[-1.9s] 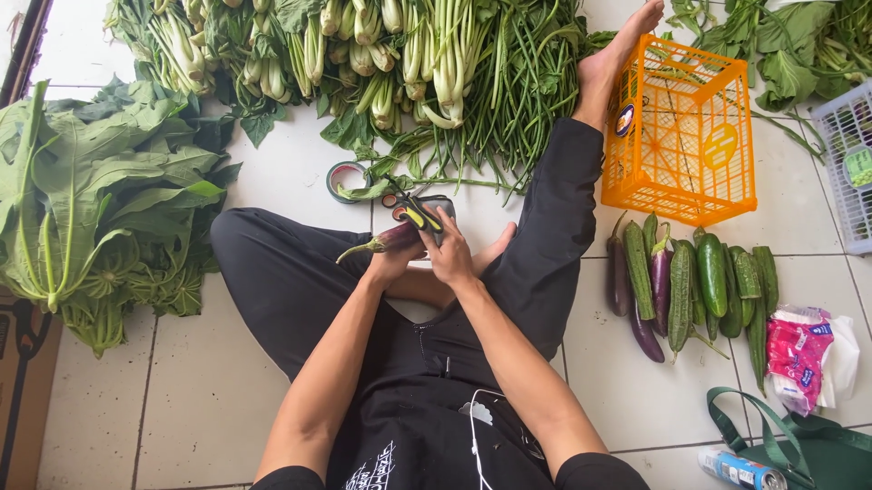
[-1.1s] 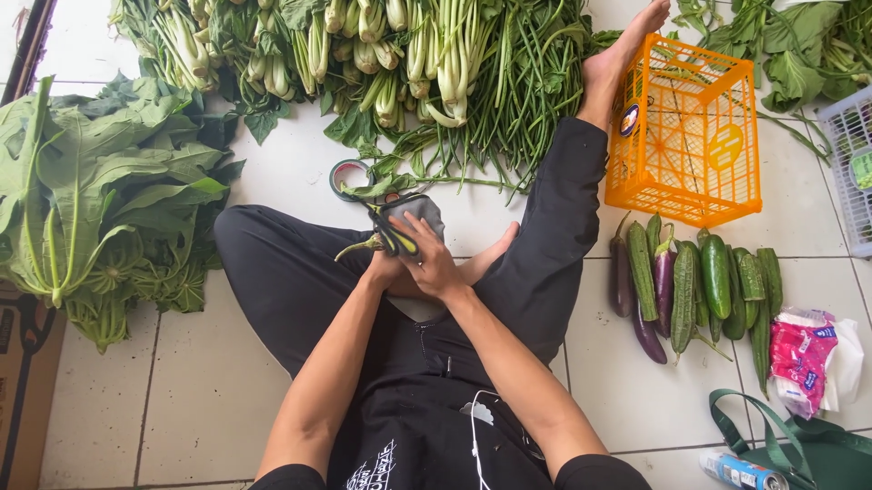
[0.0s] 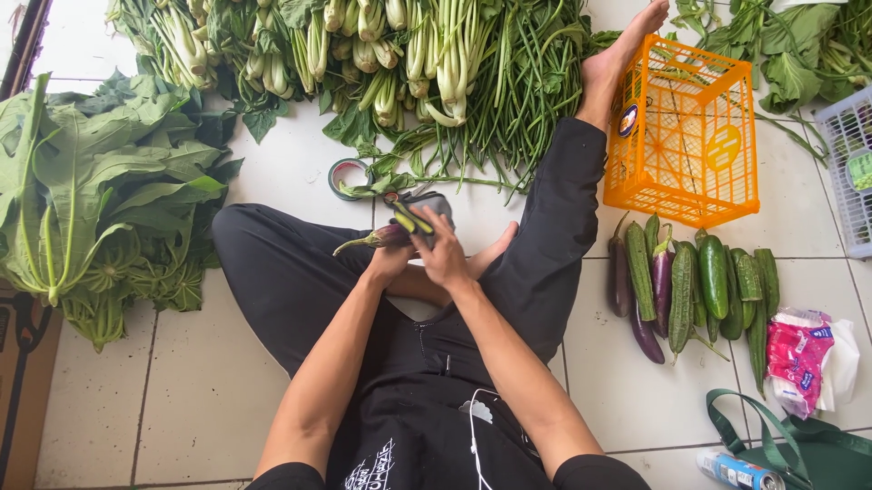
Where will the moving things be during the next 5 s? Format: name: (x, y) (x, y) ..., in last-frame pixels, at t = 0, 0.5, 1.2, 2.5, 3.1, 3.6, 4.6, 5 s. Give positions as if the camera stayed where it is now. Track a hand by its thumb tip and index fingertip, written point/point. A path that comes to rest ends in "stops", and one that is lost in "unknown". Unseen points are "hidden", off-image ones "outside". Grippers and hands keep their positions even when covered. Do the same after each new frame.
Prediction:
right hand: (409, 235)/(408, 213) (410, 236)/(414, 207) (414, 238)/(420, 210) (404, 243)/(405, 213) (419, 230)/(422, 207) (421, 226)/(426, 207) (409, 241)/(410, 210) (400, 244)/(400, 214)

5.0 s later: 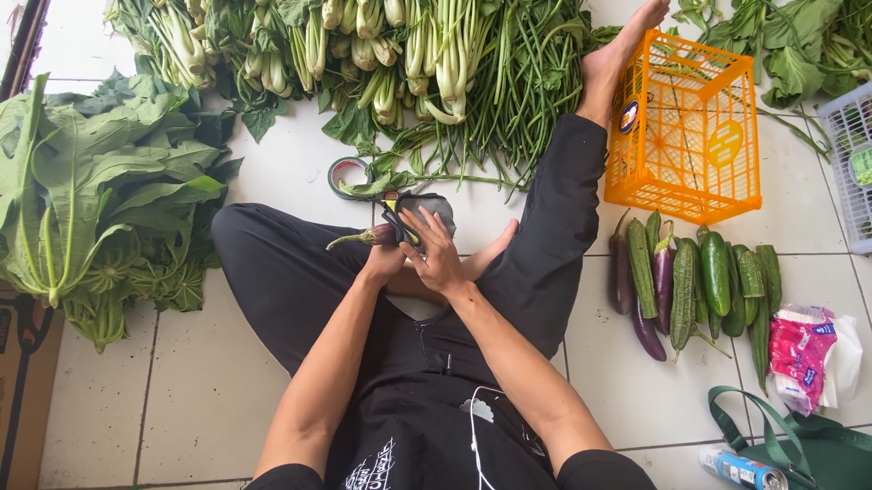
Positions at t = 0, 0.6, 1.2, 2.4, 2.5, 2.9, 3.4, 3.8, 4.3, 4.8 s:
gray and yellow cloth: (420, 216) (418, 219) (424, 223) (423, 220) (432, 214) (416, 218) (411, 223) (400, 227) (411, 224) (407, 227)
left hand: (430, 236)/(421, 237) (430, 241)/(423, 240) (426, 246)/(422, 246) (427, 237)/(414, 228) (427, 236)/(411, 226) (430, 238)/(415, 229) (432, 241)/(419, 231) (401, 241)/(408, 224) (421, 246)/(417, 231) (433, 247)/(422, 230)
right hand: (399, 244)/(398, 214) (397, 248)/(399, 208) (419, 225)/(409, 209) (411, 228)/(410, 206) (422, 223)/(424, 202) (404, 236)/(404, 208) (397, 243)/(397, 214) (381, 260)/(377, 227) (400, 242)/(398, 215) (398, 245)/(396, 217)

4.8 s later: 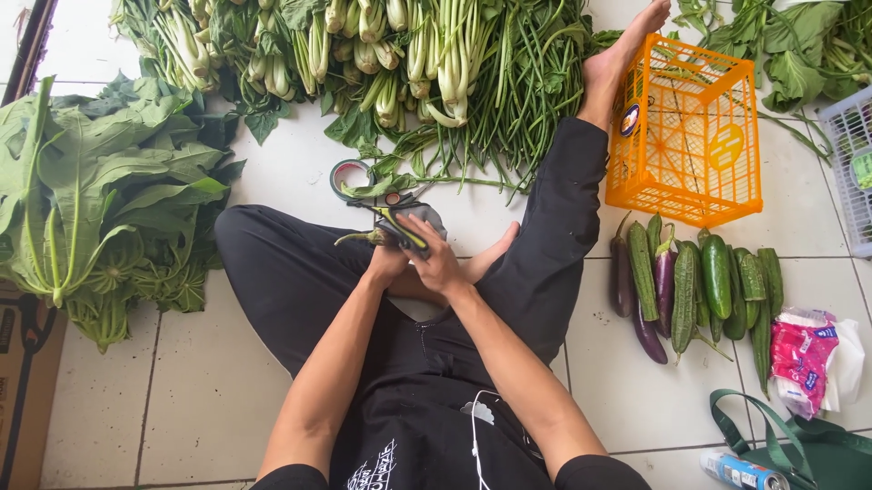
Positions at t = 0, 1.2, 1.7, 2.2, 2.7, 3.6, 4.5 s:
gray and yellow cloth: (409, 227) (439, 212) (439, 209) (436, 212) (430, 216) (413, 227) (427, 223)
right hand: (399, 245)/(398, 217) (429, 220)/(433, 232) (431, 220)/(439, 201) (431, 217)/(433, 208) (424, 222)/(427, 208) (398, 241)/(396, 214) (413, 231)/(415, 210)

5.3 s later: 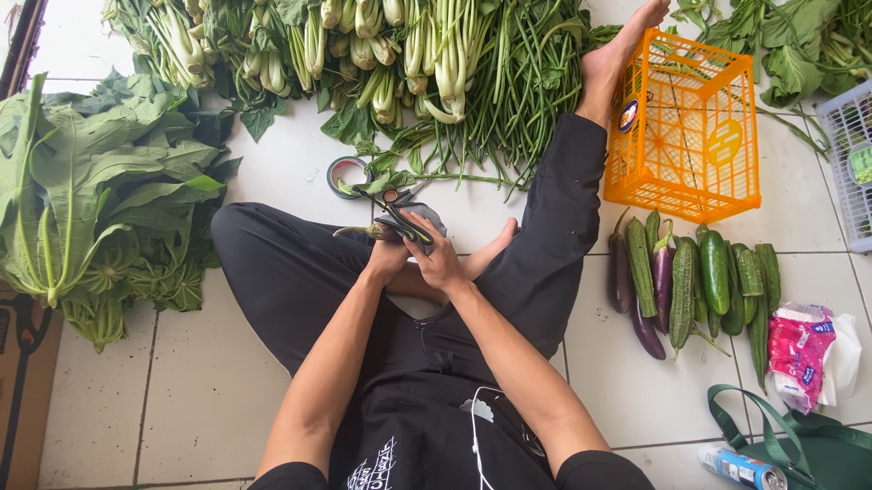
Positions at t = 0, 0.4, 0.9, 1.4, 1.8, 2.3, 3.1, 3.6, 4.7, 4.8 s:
gray and yellow cloth: (414, 225) (415, 224) (417, 224) (434, 216) (432, 207) (414, 197) (445, 218) (454, 205) stops
left hand: (432, 246)/(422, 233) (432, 246)/(423, 233) (435, 246)/(424, 232) (443, 237)/(423, 223) (438, 241)/(420, 225) (420, 222)/(408, 202) (430, 237)/(418, 203) (425, 241)/(418, 201) (425, 232)/(417, 207) (425, 232)/(417, 208)
right hand: (403, 237)/(400, 214) (404, 236)/(400, 214) (404, 233)/(407, 211) (413, 226)/(423, 206) (423, 219)/(426, 198) (411, 226)/(410, 201) (456, 206)/(450, 210) (449, 211)/(451, 221) (470, 198)/(463, 211) (472, 200)/(464, 212)

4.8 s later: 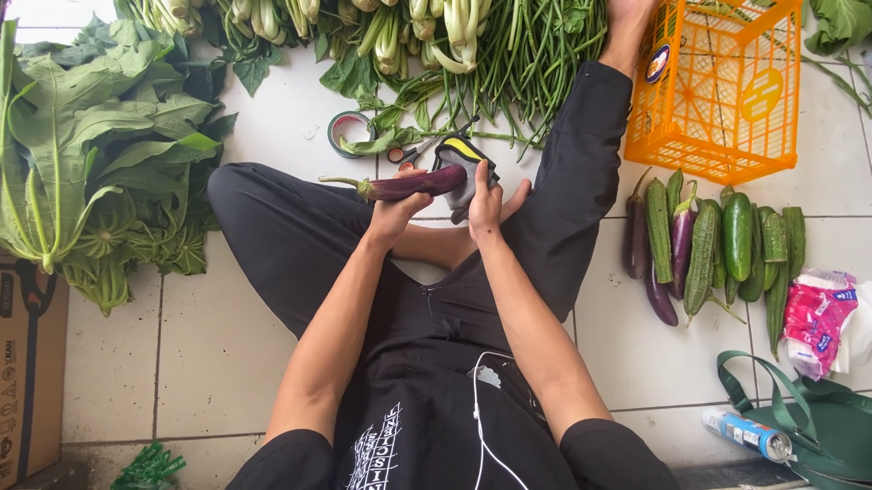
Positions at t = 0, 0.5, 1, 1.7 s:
purple eggplant: (406, 186) (408, 188) (427, 204) (406, 190)
gray and yellow cloth: (463, 169) (459, 170) (443, 168) (458, 165)
left hand: (432, 196)/(424, 169) (431, 201)/(423, 173) (440, 221)/(448, 189) (423, 204)/(422, 176)
right hand: (484, 161)/(475, 175) (463, 163)/(461, 177) (468, 167)/(470, 168) (479, 169)/(457, 168)

